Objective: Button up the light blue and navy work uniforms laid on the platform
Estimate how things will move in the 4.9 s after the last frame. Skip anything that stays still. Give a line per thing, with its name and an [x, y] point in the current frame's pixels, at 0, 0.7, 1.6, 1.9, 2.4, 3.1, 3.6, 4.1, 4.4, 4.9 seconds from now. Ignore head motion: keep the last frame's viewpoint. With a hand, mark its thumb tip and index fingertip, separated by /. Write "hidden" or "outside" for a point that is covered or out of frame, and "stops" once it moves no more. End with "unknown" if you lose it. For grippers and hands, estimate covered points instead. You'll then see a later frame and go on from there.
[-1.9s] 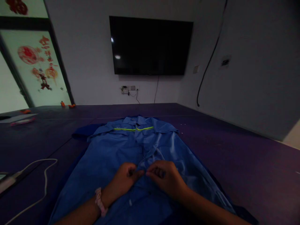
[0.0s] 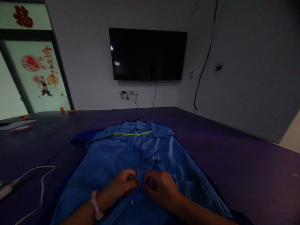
left hand: [140, 183]/[136, 183] [136, 183]/[135, 182] [141, 184]/[136, 183] [141, 184]/[136, 183] [144, 178]/[137, 186] [145, 176]/[135, 185] [144, 174]/[136, 185] [143, 172]/[137, 185] [141, 170]/[137, 184] [140, 171]/[138, 183]
right hand: [147, 187]/[144, 185] [145, 188]/[141, 182] [143, 190]/[140, 183] [143, 191]/[140, 184] [144, 192]/[141, 187] [145, 191]/[148, 197] [144, 188]/[145, 192] [143, 187]/[146, 186] [143, 184]/[142, 175] [146, 180]/[139, 170]

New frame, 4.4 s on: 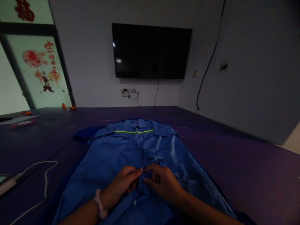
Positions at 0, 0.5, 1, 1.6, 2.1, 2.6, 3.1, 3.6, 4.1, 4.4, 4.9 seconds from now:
light blue work shirt with neon stripe: [142, 162] [142, 162] [142, 163] [142, 163] [140, 161] [140, 156] stops
left hand: [143, 168]/[139, 181] [143, 169]/[141, 181] [144, 199]/[148, 180] [143, 220]/[144, 221] [134, 170]/[137, 173] [132, 138]/[136, 137] [136, 134]/[136, 131] stops
right hand: [145, 182]/[144, 173] [148, 178]/[141, 168] [157, 178]/[146, 172] [155, 174]/[146, 181] [157, 174]/[145, 171] [141, 133]/[138, 135] stops

